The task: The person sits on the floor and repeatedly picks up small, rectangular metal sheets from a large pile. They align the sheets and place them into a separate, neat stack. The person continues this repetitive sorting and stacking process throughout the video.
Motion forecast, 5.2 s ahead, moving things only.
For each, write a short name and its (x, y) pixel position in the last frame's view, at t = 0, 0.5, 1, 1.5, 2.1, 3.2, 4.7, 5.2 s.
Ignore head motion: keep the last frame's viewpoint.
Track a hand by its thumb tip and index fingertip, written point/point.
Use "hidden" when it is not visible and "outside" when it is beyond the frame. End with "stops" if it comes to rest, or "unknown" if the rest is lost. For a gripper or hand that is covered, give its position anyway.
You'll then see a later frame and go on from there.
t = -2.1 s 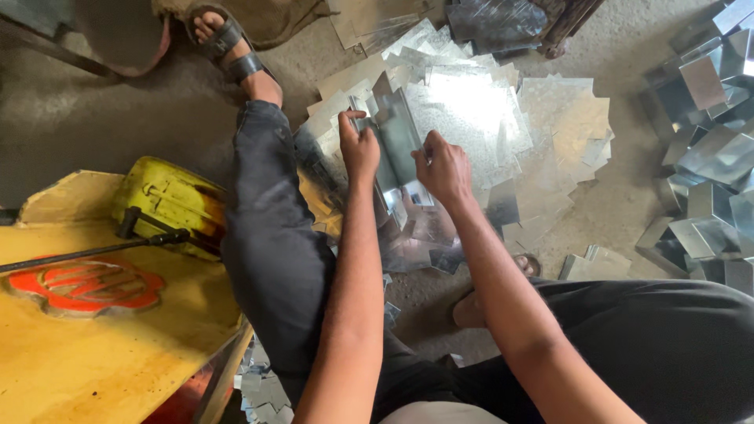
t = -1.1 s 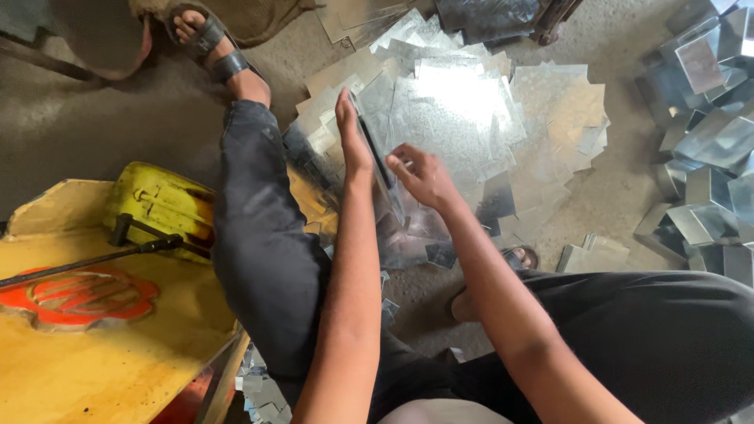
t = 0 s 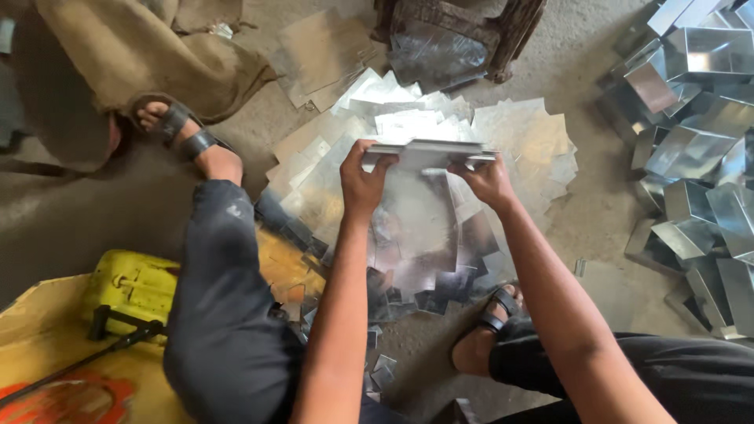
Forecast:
stack of notched metal sheets: (429, 153) (419, 156) (441, 141) (549, 269) (523, 337) (510, 312) (544, 265) (544, 265)
left hand: (391, 154)/(382, 146) (395, 160)/(370, 135) (394, 144)/(395, 143) (548, 230)/(534, 226) (536, 299)/(543, 296) (482, 299)/(470, 286) (324, 227)/(309, 216) (363, 193)/(331, 173)
right hand: (451, 168)/(455, 157) (433, 169)/(441, 141) (472, 165)/(475, 159) (564, 300)/(556, 300) (515, 363)/(506, 368) (556, 333)/(556, 332) (450, 130)/(450, 107) (412, 167)/(443, 143)

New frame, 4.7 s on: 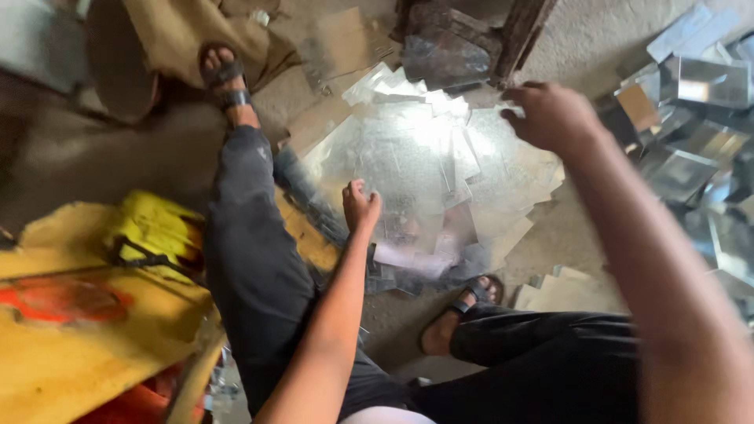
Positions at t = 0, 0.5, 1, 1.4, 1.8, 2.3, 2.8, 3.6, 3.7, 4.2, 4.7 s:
second stack of notched metal sheets: hidden (433, 159) (429, 140) (406, 153) (398, 150) (402, 139) (401, 142) (401, 148) (400, 151) (392, 151) (399, 161)
left hand: (377, 198)/(365, 187) (414, 175)/(389, 153) (433, 178)/(408, 178) (414, 175)/(394, 159) (402, 168)/(390, 155) (395, 147)/(393, 138) (388, 101)/(401, 102) (408, 138)/(397, 107) (405, 137)/(395, 107) (396, 143)/(387, 116) (388, 123)/(389, 113)
right hand: (508, 116)/(510, 98) (461, 158)/(493, 141) (444, 162)/(475, 151) (417, 151)/(427, 142) (396, 154)/(411, 141) (404, 163)/(415, 142) (406, 160)/(414, 141) (432, 158)/(428, 148) (453, 148)/(455, 143) (475, 144)/(503, 122) (430, 145)/(434, 135)

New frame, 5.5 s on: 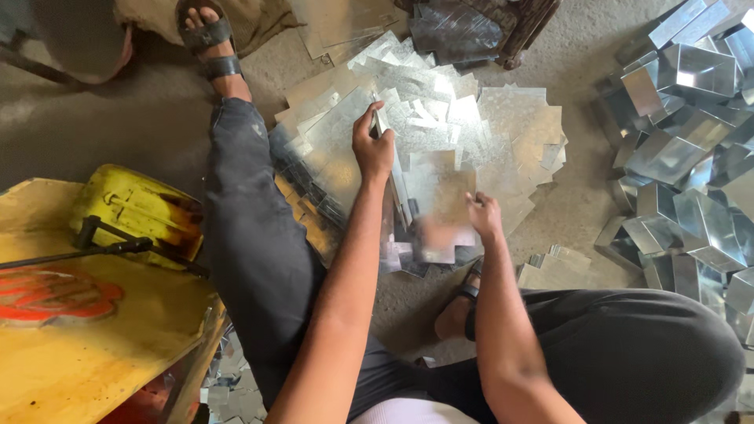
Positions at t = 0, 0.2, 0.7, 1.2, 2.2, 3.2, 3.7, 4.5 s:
second stack of notched metal sheets: (392, 165) (387, 168) (406, 161) stops
left hand: (386, 134)/(382, 105) (384, 129)/(382, 99) (404, 125)/(393, 108) (394, 124)/(387, 113) stops
right hand: (467, 193)/(474, 194) (459, 179)/(469, 175) (425, 137)/(435, 140) (406, 149)/(429, 120) (399, 155)/(420, 121) (398, 158)/(419, 124) (399, 157)/(419, 122) (402, 162)/(426, 116)

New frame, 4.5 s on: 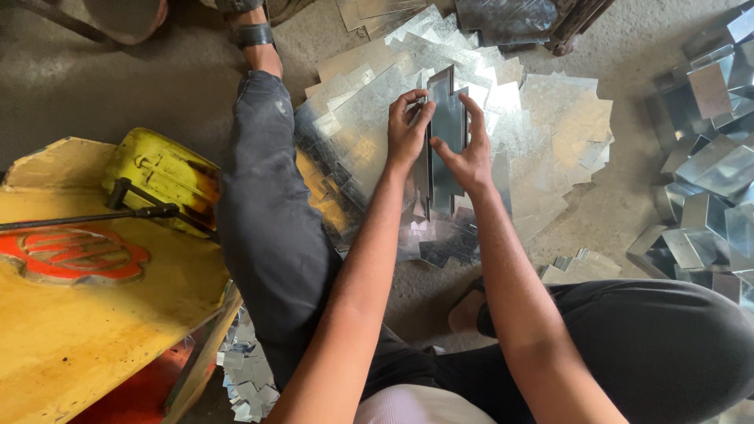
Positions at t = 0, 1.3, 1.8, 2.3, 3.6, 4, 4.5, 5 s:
second stack of notched metal sheets: (438, 144) (387, 130) (384, 138) (358, 141) (375, 145) (403, 123) (412, 135) (411, 141)
left hand: (430, 104)/(424, 94) (388, 114)/(380, 92) (369, 131)/(351, 93) (349, 130)/(335, 96) (365, 120)/(344, 92) (405, 120)/(389, 83) (423, 103)/(405, 74) (427, 115)/(414, 77)
right hand: (433, 143)/(463, 95) (378, 132)/(384, 110) (454, 179)/(479, 178) (420, 139)/(420, 140) (441, 177)/(441, 184) (496, 139)/(497, 146) (434, 152)/(423, 157) (410, 222)/(400, 218)

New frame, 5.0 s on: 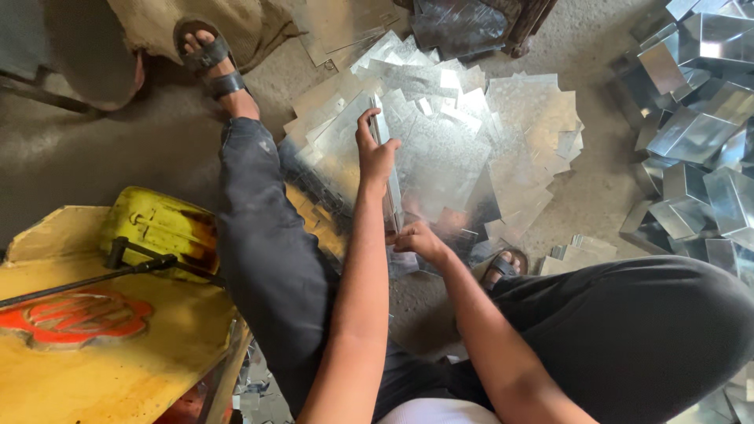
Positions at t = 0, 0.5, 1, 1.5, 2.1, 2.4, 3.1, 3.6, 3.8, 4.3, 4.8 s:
second stack of notched metal sheets: (388, 167) (388, 170) (387, 169) (382, 157) (393, 156) (392, 158) (451, 166) (659, 143) (648, 205) (542, 298) (539, 288)
left hand: (397, 142)/(379, 110) (388, 151)/(374, 117) (387, 135)/(366, 130) (340, 144)/(375, 136) (374, 149)/(387, 135) (383, 153)/(386, 139) (412, 131)/(410, 148) (601, 128)/(589, 126) (606, 182)/(597, 157) (562, 272)/(571, 258) (568, 267)/(574, 253)
right hand: (400, 244)/(390, 241) (412, 245)/(401, 246) (417, 170)/(405, 160) (377, 165)/(393, 168) (379, 160)/(403, 137) (384, 164)/(396, 152) (469, 172)/(478, 154) (716, 145)/(733, 114) (679, 233)/(680, 216) (530, 319)/(525, 323) (524, 312)/(519, 313)

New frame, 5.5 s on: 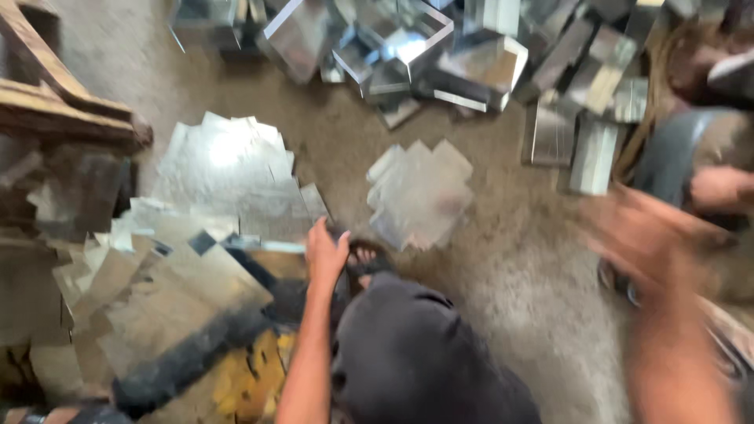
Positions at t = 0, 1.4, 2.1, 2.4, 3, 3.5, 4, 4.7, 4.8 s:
second stack of notched metal sheets: (422, 196) (410, 180) (417, 183) (399, 188) stops
single notched metal sheet: hidden hidden hidden hidden hidden hidden (240, 337) (214, 321) (216, 317)
left hand: (346, 232)/(322, 216) (377, 201)/(375, 217) (371, 202)/(384, 226) (294, 253)/(314, 253) (265, 325)/(267, 323) (254, 353)/(250, 353) (244, 358)/(232, 361) (234, 365)/(219, 363) (227, 362)/(213, 362)
right hand: (546, 255)/(547, 247) (429, 129)/(442, 136) (442, 113)/(445, 117) (462, 146)/(447, 137) (426, 285)/(410, 300) outside (270, 320)/(245, 288) (242, 302)/(264, 272) (243, 300)/(262, 272)

